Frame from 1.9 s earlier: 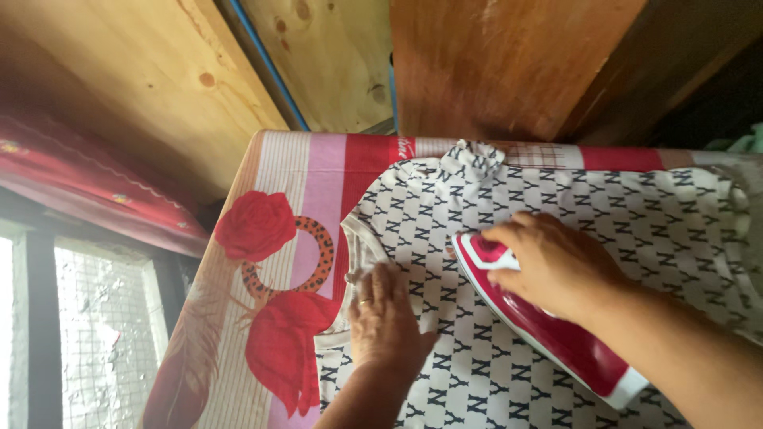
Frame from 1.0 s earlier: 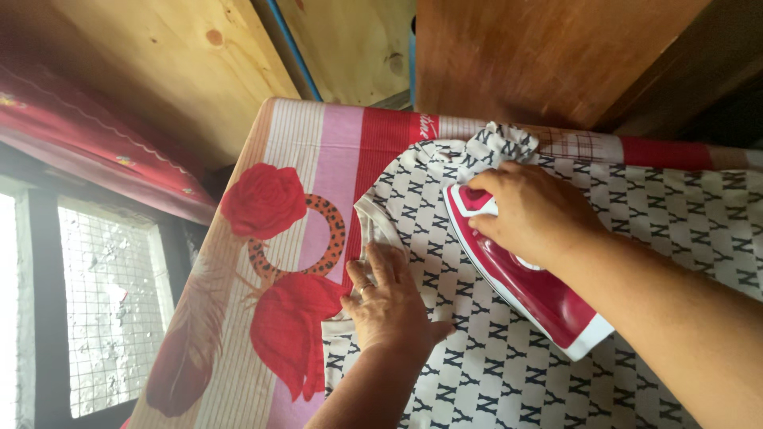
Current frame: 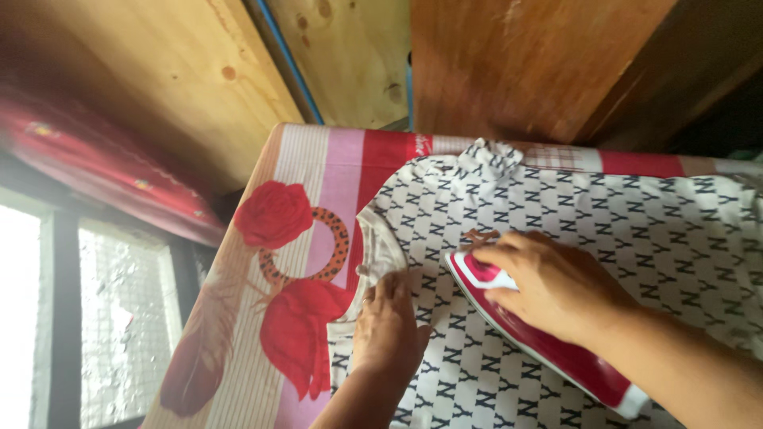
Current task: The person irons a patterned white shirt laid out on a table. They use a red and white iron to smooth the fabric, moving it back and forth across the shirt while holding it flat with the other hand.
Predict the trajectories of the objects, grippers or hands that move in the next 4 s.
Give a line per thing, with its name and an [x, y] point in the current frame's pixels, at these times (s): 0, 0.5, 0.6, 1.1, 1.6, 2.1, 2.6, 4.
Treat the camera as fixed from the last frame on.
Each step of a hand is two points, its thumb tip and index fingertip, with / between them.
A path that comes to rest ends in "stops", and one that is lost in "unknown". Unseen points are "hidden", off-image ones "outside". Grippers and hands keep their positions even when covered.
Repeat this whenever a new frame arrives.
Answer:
red and white iron: [551, 332] [512, 297] [523, 309] [573, 374] [519, 362] [513, 395] [468, 371] [454, 352]
left hand: [427, 332]/[400, 270] [426, 336]/[400, 277] [430, 338]/[404, 279] [447, 377]/[392, 306] [434, 403]/[389, 327] [422, 398]/[361, 309] [418, 397]/[365, 300] [386, 361]/[341, 286]
right hand: [487, 294]/[476, 251] [451, 257]/[451, 223] [456, 273]/[446, 230] [494, 344]/[476, 300] [444, 335]/[428, 292] [447, 364]/[432, 322] [410, 328]/[402, 293] [397, 311]/[392, 275]

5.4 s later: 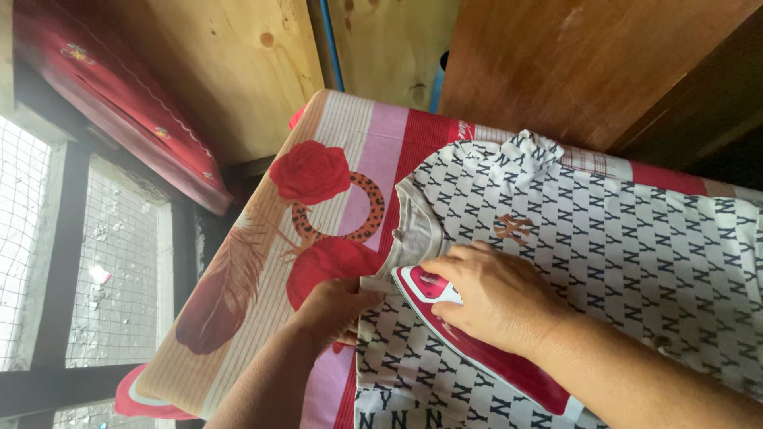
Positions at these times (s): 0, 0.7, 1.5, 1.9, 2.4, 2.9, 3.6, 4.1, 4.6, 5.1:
red and white iron: [489, 347] [490, 361] [446, 370] [517, 369] [566, 328] [537, 273] [598, 339] [578, 287] [597, 310] [614, 323]
left hand: [379, 297]/[384, 298] [382, 319]/[381, 329] [353, 338]/[356, 348] [403, 257]/[388, 224] [444, 290]/[427, 241] [442, 290]/[425, 236] [463, 307]/[460, 250] [476, 311]/[470, 257] [476, 313]/[469, 259] [492, 298]/[495, 252]
right hand: [437, 308]/[425, 263] [437, 326]/[418, 282] [388, 349]/[373, 308] [473, 334]/[458, 291] [517, 265]/[528, 240] [485, 219]/[494, 189] [562, 290]/[590, 235] [542, 238]/[565, 205] [566, 259]/[589, 225] [588, 270]/[617, 240]

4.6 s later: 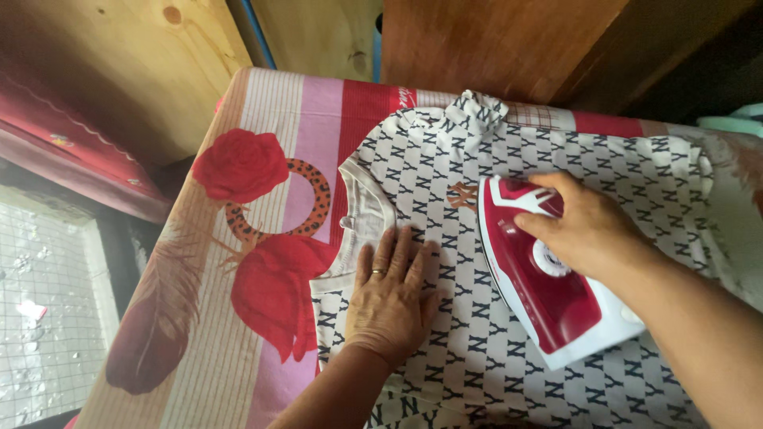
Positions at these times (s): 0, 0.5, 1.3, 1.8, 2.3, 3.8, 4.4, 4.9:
red and white iron: [556, 269] [573, 279] [604, 289] [615, 251] [630, 253] [673, 244] [678, 225] [665, 250]
left hand: [439, 293]/[424, 237] [453, 274]/[449, 225] [453, 273]/[449, 221] [465, 269]/[469, 233] [486, 289]/[485, 223] [470, 285]/[455, 227] [470, 282]/[454, 228] [440, 251]/[436, 210]
right hand: [521, 222]/[541, 183] [544, 230]/[568, 195] [578, 240]/[605, 205] [591, 200]/[626, 171] [611, 206]/[647, 179] [657, 185]/[676, 175] [647, 177]/[666, 164] [655, 191]/[670, 182]

